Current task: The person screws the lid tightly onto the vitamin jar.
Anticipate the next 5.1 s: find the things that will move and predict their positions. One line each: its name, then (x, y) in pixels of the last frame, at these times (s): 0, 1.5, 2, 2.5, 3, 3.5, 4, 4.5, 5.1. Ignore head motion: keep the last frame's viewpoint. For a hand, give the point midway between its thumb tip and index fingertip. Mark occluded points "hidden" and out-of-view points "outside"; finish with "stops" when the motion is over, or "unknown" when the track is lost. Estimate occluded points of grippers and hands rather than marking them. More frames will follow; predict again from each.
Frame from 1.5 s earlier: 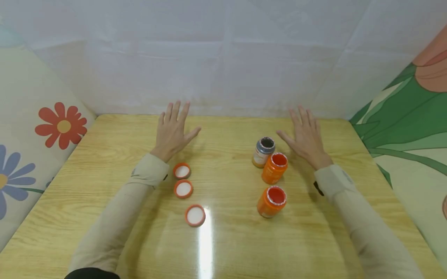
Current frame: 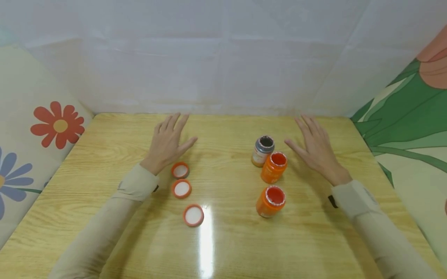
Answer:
left hand: (192, 127) (189, 140) (188, 146) (185, 150) (185, 156) (184, 161) (185, 166) (187, 173) (187, 183)
right hand: (294, 129) (298, 146) (297, 152) (296, 162) (295, 168) (293, 177) (292, 182) (289, 189) (279, 196)

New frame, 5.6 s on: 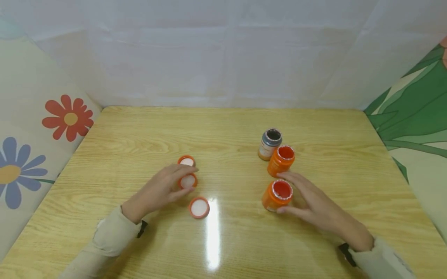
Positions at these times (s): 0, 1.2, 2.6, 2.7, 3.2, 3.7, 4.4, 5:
orange vitamin jar: (278, 195) (278, 195) (278, 195) (278, 195) (276, 195) (273, 196) (271, 197) (266, 197)
orange jar lid: (199, 208) (199, 208) (199, 208) (199, 208) (199, 205) (202, 200) (206, 197) (210, 196)
left hand: (195, 182) (200, 200) (200, 214) (200, 214) (200, 210) (203, 204) (207, 200) (211, 199)
right hand: (280, 193) (275, 197) (274, 196) (274, 197) (273, 199) (270, 198) (269, 202) (265, 204)

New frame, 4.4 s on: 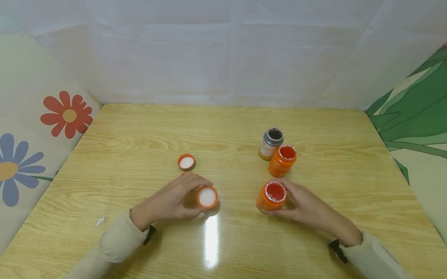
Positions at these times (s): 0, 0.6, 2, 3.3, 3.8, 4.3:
orange vitamin jar: (272, 197) (267, 198) (252, 204) (251, 205) (251, 206) (248, 206)
orange jar lid: (207, 197) (210, 195) (217, 194) (217, 193) (219, 193) (222, 194)
left hand: (208, 200) (211, 199) (218, 197) (221, 196) (223, 197) (227, 199)
right hand: (270, 202) (265, 204) (251, 209) (250, 209) (249, 211) (247, 212)

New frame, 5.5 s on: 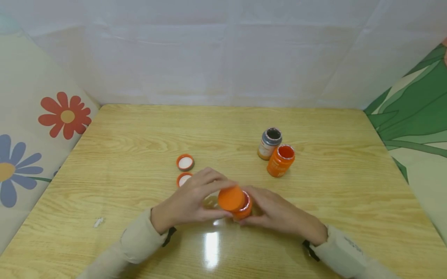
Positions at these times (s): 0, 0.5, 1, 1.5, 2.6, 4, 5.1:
orange jar lid: (231, 198) (234, 199) (236, 198) (237, 199) (239, 199) stops
left hand: (236, 202) (239, 203) (240, 202) (242, 202) (245, 203) stops

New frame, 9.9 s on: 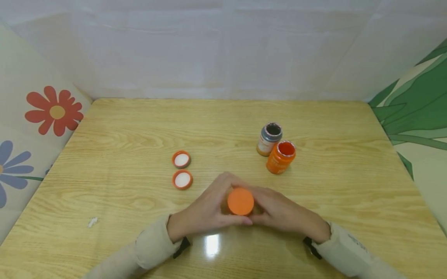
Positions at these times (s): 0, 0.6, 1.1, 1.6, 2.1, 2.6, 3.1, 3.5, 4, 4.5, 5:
orange vitamin jar: (240, 206) (240, 206) (240, 207) (237, 197) (231, 181) (225, 172) (222, 164) (218, 157) (217, 149) (217, 143) (217, 142)
orange jar lid: (240, 201) (240, 203) (241, 201) (237, 190) (229, 174) (225, 166) (220, 158) (218, 151) (216, 142) (216, 136) (216, 133)
left hand: (253, 208) (252, 208) (250, 209) (245, 196) (238, 179) (233, 170) (228, 161) (225, 154) (223, 145) (222, 137) (222, 134)
right hand: (240, 207) (239, 207) (239, 207) (242, 200) (253, 188) (265, 186) (274, 185) (282, 180) (289, 175) (294, 167) (285, 157)

